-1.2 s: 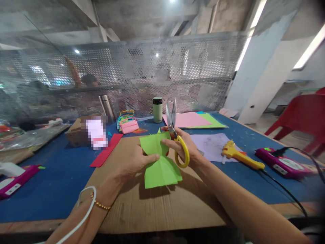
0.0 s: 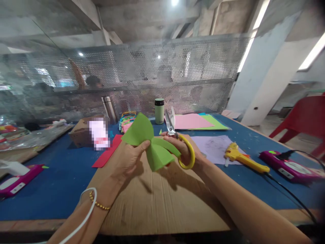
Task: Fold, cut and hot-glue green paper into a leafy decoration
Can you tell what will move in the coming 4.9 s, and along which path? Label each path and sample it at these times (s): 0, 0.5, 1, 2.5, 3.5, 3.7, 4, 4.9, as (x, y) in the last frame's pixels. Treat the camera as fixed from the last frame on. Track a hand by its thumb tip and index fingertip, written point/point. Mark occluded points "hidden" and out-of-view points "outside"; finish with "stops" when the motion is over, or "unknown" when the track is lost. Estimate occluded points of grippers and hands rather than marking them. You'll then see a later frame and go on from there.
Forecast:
folded green paper cutout: (151, 142) (146, 146) (151, 144) (119, 124) (126, 127) stops
scissors with yellow and red handles: (175, 136) (166, 151) (180, 144) (168, 146) (164, 153) (164, 153) (164, 153) (172, 153)
left hand: (152, 140)/(150, 133) (152, 144)/(150, 144) (149, 139)/(152, 137) (118, 123)/(117, 121) (126, 128)/(125, 126) stops
right hand: (163, 138)/(161, 138) (155, 151)/(148, 152) (161, 148)/(160, 136) (158, 149)/(162, 152) (152, 156)/(156, 156) (153, 155)/(157, 156) (153, 156)/(160, 159) (159, 159)/(161, 154)

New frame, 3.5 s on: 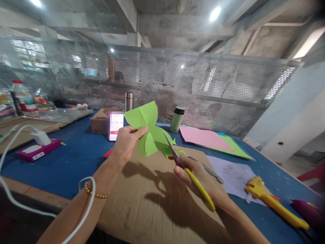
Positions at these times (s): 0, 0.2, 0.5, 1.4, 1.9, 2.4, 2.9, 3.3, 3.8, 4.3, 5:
folded green paper cutout: (149, 129) (149, 129) (150, 129) (150, 129) (152, 131) (153, 134) (153, 135) (156, 139) (155, 139) (157, 140) (157, 142)
scissors with yellow and red handles: (184, 167) (184, 167) (184, 167) (190, 169) (194, 169) (193, 169) (195, 171) (195, 173) (196, 173) (195, 174) (196, 176)
left hand: (150, 130)/(148, 127) (150, 130)/(148, 128) (150, 130)/(148, 127) (151, 129)/(150, 127) (154, 132)/(151, 131) (156, 135)/(152, 135) (156, 136)/(152, 139) (159, 140)/(157, 139) (159, 139)/(158, 139) (161, 142)/(157, 143) (159, 142)/(159, 143)
right hand: (173, 167)/(172, 167) (173, 166)/(172, 167) (173, 167)/(176, 171) (176, 172)/(175, 166) (181, 177)/(179, 167) (181, 177)/(176, 169) (184, 179)/(179, 171) (183, 182)/(185, 181) (184, 182)/(179, 174) (184, 182)/(183, 179) (183, 184)/(177, 176)

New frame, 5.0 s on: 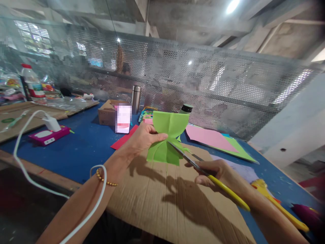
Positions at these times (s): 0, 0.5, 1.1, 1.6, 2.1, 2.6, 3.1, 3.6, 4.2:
folded green paper cutout: (168, 137) (167, 134) (151, 116) (155, 121) (157, 121) (157, 121) (157, 121) (157, 121) (159, 123)
scissors with yellow and red handles: (204, 173) (202, 173) (180, 158) (182, 163) stops
left hand: (170, 137)/(170, 138) (170, 134)/(167, 135) (154, 114)/(150, 116) (158, 119)/(154, 121) (158, 120)/(154, 121) (158, 120)/(155, 120) (158, 120)/(155, 121) (158, 120)/(155, 121) (162, 122)/(159, 122)
right hand: (192, 179)/(184, 171) (195, 179)/(184, 169) (172, 159)/(167, 160) (173, 161)/(169, 162) (173, 161)/(174, 168) (174, 160)/(172, 167) (172, 161)/(171, 166) stops

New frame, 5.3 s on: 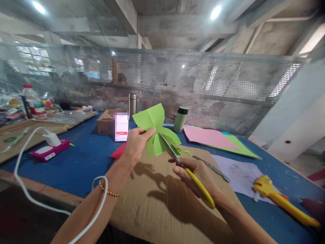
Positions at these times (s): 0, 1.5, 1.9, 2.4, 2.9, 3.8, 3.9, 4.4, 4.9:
folded green paper cutout: (156, 129) (157, 130) (157, 130) (150, 126) (151, 126) stops
left hand: (158, 129)/(156, 130) (159, 129)/(156, 129) (159, 129)/(155, 129) (153, 125)/(149, 125) (153, 126)/(149, 127) stops

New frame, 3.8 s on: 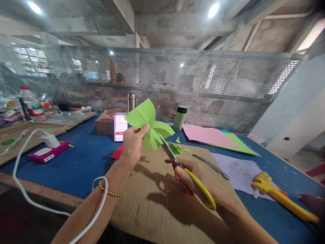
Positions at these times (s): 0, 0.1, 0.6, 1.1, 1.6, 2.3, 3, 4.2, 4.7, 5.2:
folded green paper cutout: (150, 125) (150, 125) (152, 126) (152, 126) (155, 128) (155, 129) (156, 129) stops
left hand: (151, 125)/(148, 127) (151, 125)/(148, 127) (153, 126)/(150, 126) (153, 126)/(150, 128) (155, 128)/(153, 128) (156, 128)/(153, 131) (157, 129)/(155, 132) (158, 129)/(156, 131) stops
right hand: (172, 166)/(166, 168) (172, 167)/(166, 169) (171, 166)/(167, 170) (170, 169)/(168, 169) (170, 167)/(167, 166) (169, 167)/(167, 165) (167, 168)/(167, 163) (170, 168)/(170, 169) (172, 167)/(170, 171) (172, 169)/(172, 177)

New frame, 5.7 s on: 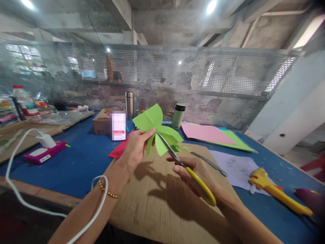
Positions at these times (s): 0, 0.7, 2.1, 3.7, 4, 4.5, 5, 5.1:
folded green paper cutout: (156, 129) (153, 128) (174, 142) (164, 136) (163, 135) (135, 120) (144, 122) (144, 122)
scissors with yellow and red handles: (182, 165) (186, 167) (201, 157) (185, 158) (187, 159) (189, 178) (193, 182) (188, 179)
green paper offcut: hidden hidden hidden hidden (171, 154) (181, 186) stops
left hand: (158, 129)/(155, 133) (155, 127)/(151, 130) (176, 141)/(174, 141) unknown
right hand: (170, 166)/(171, 176) (174, 169)/(172, 166) (182, 153)/(182, 145) (171, 156)/(172, 150) (175, 159)/(173, 149) (184, 180)/(189, 181) (197, 186)/(199, 188) (190, 182)/(192, 184)

